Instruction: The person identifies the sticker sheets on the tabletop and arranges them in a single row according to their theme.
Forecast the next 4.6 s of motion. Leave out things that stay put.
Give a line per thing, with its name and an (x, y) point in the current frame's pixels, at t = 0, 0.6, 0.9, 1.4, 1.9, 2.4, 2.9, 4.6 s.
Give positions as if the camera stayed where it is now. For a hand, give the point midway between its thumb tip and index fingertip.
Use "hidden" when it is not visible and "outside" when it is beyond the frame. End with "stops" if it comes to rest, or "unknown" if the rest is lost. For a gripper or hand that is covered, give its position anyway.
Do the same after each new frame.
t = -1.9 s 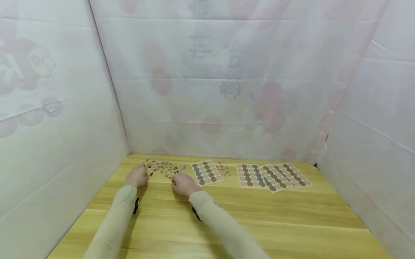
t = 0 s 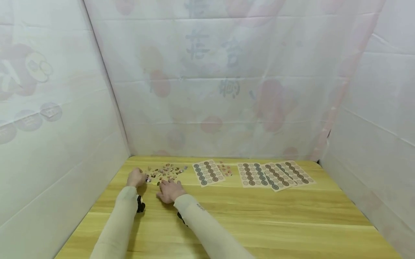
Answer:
clear cartoon sticker sheet with a yellow sticker: (158, 174) (160, 171) (166, 169) (169, 167) (169, 169) (162, 176) (147, 184) (114, 219)
left hand: (148, 177) (155, 176) (159, 175) (163, 175) (163, 177) (150, 186) (136, 196) (97, 230)
right hand: (162, 191) (171, 184) (176, 179) (183, 175) (182, 179) (174, 186) (161, 195) (122, 232)

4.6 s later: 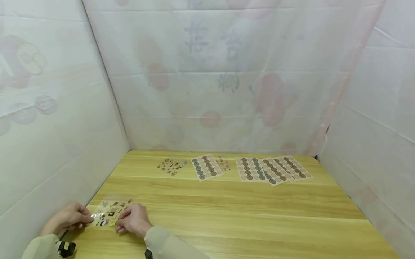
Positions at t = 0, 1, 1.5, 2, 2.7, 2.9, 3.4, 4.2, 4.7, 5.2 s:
right hand: (120, 225) (126, 218) (126, 218) (134, 217) (159, 199) (167, 192) (179, 179) stops

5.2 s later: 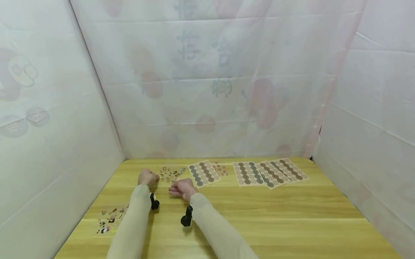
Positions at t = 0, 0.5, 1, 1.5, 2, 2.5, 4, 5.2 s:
clear cartoon sticker sheet with a blue sticker: (171, 173) (170, 171) (173, 169) (171, 171) (167, 176) (162, 184) (148, 214) (143, 218)
left hand: (162, 180) (164, 178) (166, 177) (165, 179) (159, 185) (151, 194) (135, 225) (130, 233)
right hand: (178, 186) (179, 184) (182, 184) (182, 184) (179, 187) (174, 195) (163, 224) (159, 231)

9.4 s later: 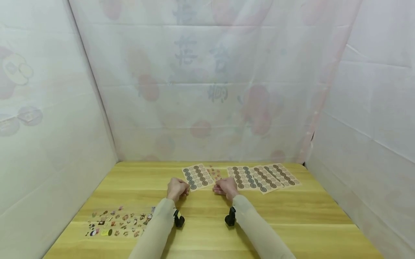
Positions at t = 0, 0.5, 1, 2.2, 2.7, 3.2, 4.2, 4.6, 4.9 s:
kraft sheet of round stickers: (198, 177) (197, 176) (198, 174) (200, 176) (201, 173) (204, 172) stops
left hand: (194, 189) (194, 192) (199, 191) (194, 185) (202, 187) (202, 183) (203, 185) (200, 183) (198, 181)
right hand: (222, 184) (220, 184) (217, 186) (220, 181) (218, 181) (216, 183) stops

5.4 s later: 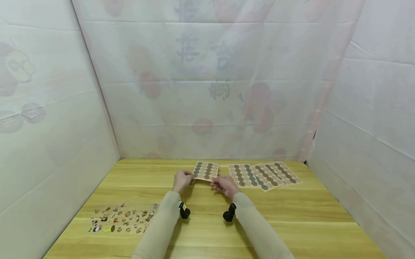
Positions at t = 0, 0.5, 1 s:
kraft sheet of round stickers: (206, 171) (203, 175) (198, 182)
left hand: (200, 178) (196, 181) (191, 188)

